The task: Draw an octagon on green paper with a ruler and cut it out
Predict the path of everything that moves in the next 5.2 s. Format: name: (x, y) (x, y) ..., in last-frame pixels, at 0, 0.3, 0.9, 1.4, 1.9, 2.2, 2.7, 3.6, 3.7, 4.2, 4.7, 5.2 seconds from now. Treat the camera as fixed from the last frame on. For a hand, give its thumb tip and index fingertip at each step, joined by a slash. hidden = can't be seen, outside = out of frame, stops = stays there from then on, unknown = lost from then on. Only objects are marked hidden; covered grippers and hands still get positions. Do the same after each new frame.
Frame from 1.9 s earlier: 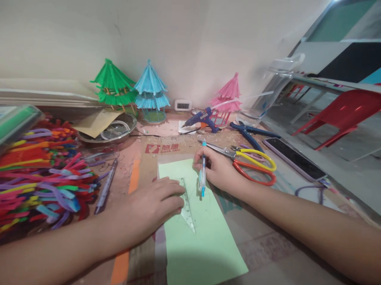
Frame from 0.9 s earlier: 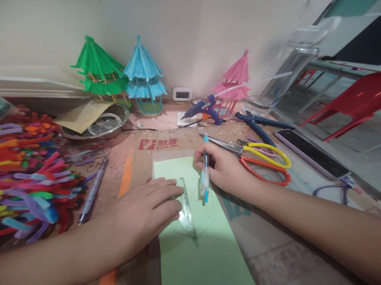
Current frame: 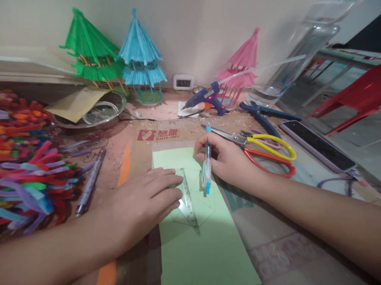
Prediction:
blue and clear pen: (208, 159) (208, 157) (222, 166) (220, 167) (218, 167) stops
right hand: (199, 156)/(197, 153) (198, 154)/(199, 149) (191, 157)/(205, 156) (189, 158)/(204, 157) (188, 159)/(202, 157) stops

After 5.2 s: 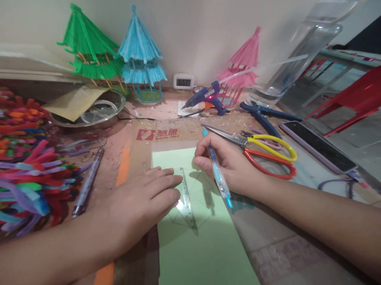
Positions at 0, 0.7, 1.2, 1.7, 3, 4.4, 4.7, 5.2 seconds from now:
blue and clear pen: (217, 169) (217, 168) (216, 168) (224, 167) (228, 161) stops
right hand: (187, 160)/(200, 158) (188, 162)/(201, 158) (189, 161)/(200, 159) (191, 157)/(196, 157) (193, 167)/(200, 169) stops

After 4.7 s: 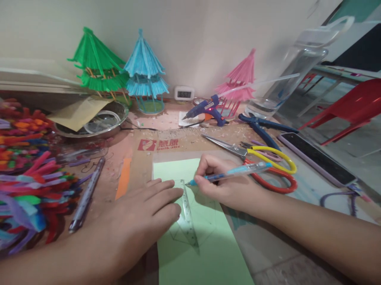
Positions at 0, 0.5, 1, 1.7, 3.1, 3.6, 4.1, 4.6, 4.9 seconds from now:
blue and clear pen: (230, 173) (230, 173) (230, 173) (229, 172) (228, 173) (220, 172) (215, 171) (226, 171) (232, 170)
light green paper sheet: (195, 228) (195, 228) (195, 228) (195, 228) (195, 228) (195, 228) (194, 234) (192, 229) (188, 224)
left hand: (161, 213)/(176, 216) (162, 213)/(176, 216) (165, 216)/(173, 217) (168, 214)/(173, 218) (169, 212)/(173, 216) (173, 215)/(173, 214) (180, 224)/(174, 215) (181, 226)/(170, 215) (180, 223)/(169, 207)
right hand: (194, 180)/(203, 181) (196, 180)/(203, 181) (195, 178)/(204, 180) (195, 179)/(203, 181) (194, 179)/(203, 180) (196, 163)/(192, 161) (196, 168)/(195, 161) (207, 166)/(206, 160) (209, 162)/(212, 156)

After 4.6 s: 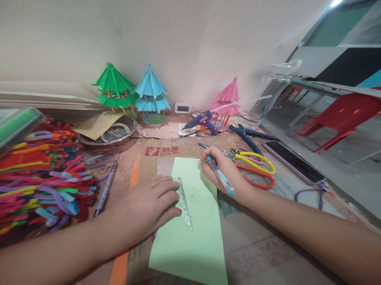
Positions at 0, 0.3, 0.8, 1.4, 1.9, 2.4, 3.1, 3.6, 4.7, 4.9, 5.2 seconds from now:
blue and clear pen: (217, 171) (221, 169) (226, 173) (228, 178) (218, 173) stops
light green paper sheet: (192, 218) (188, 213) (183, 212) stops
left hand: (183, 208)/(174, 205) (182, 206)/(173, 200) (176, 193)/(176, 190) (174, 197)/(175, 195) (177, 203)/(182, 190) (178, 198)/(177, 205) (178, 199)/(180, 203) stops
right hand: (203, 167)/(202, 162) (204, 164)/(207, 159) (207, 165)/(209, 161) (206, 168)/(207, 166) (194, 166)/(189, 170) (193, 166)/(189, 170) stops

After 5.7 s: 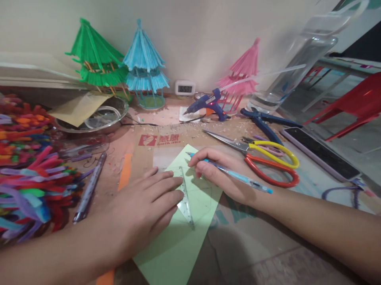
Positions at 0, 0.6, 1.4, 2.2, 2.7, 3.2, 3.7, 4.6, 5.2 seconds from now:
blue and clear pen: (229, 173) (229, 172) (229, 172) (229, 172) (230, 174) (232, 173) (230, 174) (227, 165) (227, 165)
right hand: (194, 163)/(190, 168) (194, 165)/(190, 169) (194, 164)/(190, 169) (194, 165)/(190, 169) (194, 165)/(190, 169) (194, 165)/(189, 169) (195, 172)/(192, 167) (193, 169)/(198, 171) (193, 168)/(197, 171)

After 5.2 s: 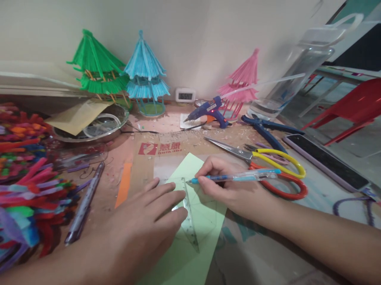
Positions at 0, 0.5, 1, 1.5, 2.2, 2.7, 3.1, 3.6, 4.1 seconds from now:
blue and clear pen: (234, 177) (234, 178) (234, 177) (233, 177) (232, 177) (243, 175) (219, 171) (217, 170) (216, 171)
clear triangular ruler: (186, 215) (186, 215) (185, 216) (184, 217) (184, 216) (184, 216) (190, 242) (189, 244) (176, 239)
left hand: (169, 214)/(184, 222) (171, 214)/(188, 217) (168, 220)/(186, 220) (163, 220)/(183, 219) (166, 219)/(183, 219) (169, 215)/(180, 220) (180, 244)/(191, 242) (189, 261)/(191, 243) (185, 246)/(175, 217)
right hand: (198, 180)/(202, 183) (196, 180)/(200, 183) (196, 180)/(202, 183) (197, 180)/(202, 183) (197, 180)/(202, 184) (207, 161)/(197, 160) (198, 171)/(193, 157) (198, 174)/(193, 156) (203, 169)/(204, 160)

